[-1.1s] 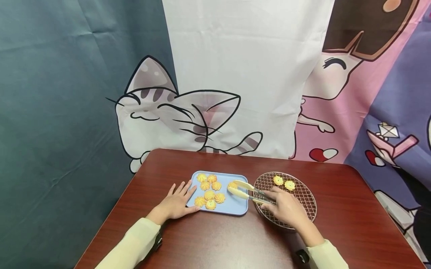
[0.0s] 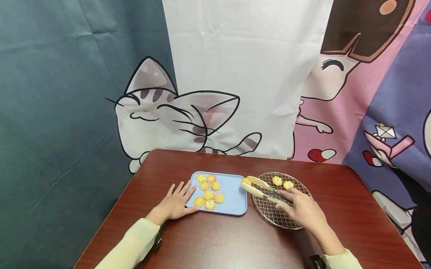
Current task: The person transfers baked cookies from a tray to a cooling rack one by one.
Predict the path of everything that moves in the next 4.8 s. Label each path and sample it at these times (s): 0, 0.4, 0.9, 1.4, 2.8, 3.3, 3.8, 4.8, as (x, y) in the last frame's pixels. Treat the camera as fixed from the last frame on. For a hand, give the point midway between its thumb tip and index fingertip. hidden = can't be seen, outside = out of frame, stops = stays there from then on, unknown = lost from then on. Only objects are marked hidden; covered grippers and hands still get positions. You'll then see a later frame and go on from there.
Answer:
metal tongs with cream tips: (267, 192) (272, 191) (278, 191) (282, 191) (285, 193) (285, 193) (284, 193) (271, 192)
golden swirl cookie: (246, 182) (252, 180) (257, 179) (263, 179) (267, 181) stops
right hand: (278, 199) (284, 200) (289, 200) (295, 199) (297, 202) (297, 202) (296, 202) (284, 200)

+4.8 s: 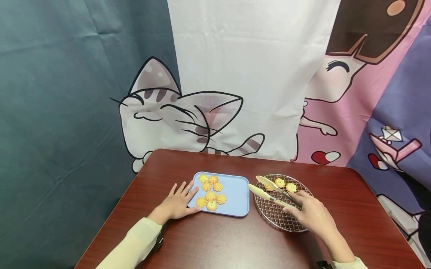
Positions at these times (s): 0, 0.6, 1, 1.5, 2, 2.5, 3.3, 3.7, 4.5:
metal tongs with cream tips: (273, 194) (262, 197) (256, 199) (250, 199) (246, 200) stops
right hand: (286, 202) (274, 205) (268, 206) (261, 205) (257, 206) (253, 208) (251, 206) (251, 207) (255, 205)

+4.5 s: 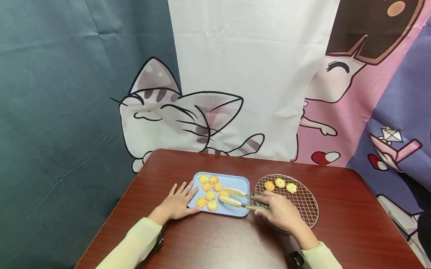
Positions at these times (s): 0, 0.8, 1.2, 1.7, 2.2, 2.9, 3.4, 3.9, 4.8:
metal tongs with cream tips: (244, 201) (256, 198) (265, 197) (276, 198) (290, 202) (309, 207) (318, 207) (323, 209) (324, 210)
golden swirl cookie: (224, 195) (234, 191) (243, 189) (253, 188) (268, 190) (286, 194) (295, 194) (300, 196) (302, 197)
right hand: (255, 206) (268, 205) (277, 205) (288, 207) (303, 211) (322, 219) (331, 221) (337, 223) (338, 223)

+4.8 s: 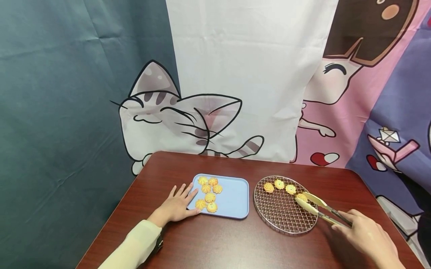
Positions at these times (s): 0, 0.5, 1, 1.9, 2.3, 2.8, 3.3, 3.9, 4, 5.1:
metal tongs with cream tips: (323, 211) (314, 208) (292, 204) (262, 198) (251, 196) (242, 195) (238, 195) stops
right hand: (337, 224) (326, 220) (304, 214) (274, 205) (262, 202) (251, 200) (247, 200) stops

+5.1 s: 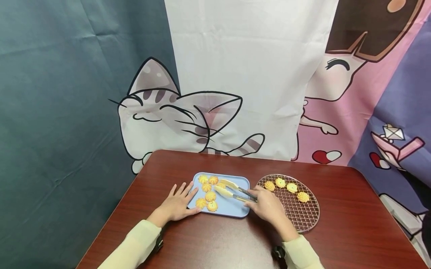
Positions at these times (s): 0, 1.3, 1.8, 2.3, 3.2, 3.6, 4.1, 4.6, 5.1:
metal tongs with cream tips: (237, 192) (257, 193) (268, 197) (276, 200) (293, 206) (299, 208) (303, 208) stops
golden swirl cookie: (221, 185) (240, 185) (250, 188) (258, 190) (274, 193) (281, 195) (285, 195) stops
right hand: (245, 199) (268, 201) (279, 206) (289, 210) (305, 218) (312, 220) (315, 220) stops

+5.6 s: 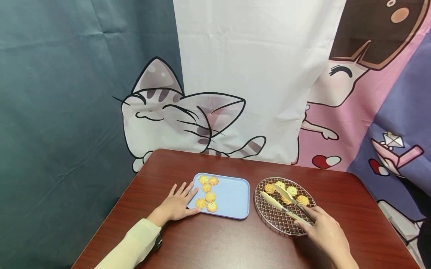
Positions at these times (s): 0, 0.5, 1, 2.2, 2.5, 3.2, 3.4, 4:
metal tongs with cream tips: (288, 204) (273, 201) (260, 200) (239, 200) (236, 200) (230, 200) stops
right hand: (299, 216) (284, 211) (271, 210) (249, 208) (245, 208) (239, 207) (237, 206) (236, 205)

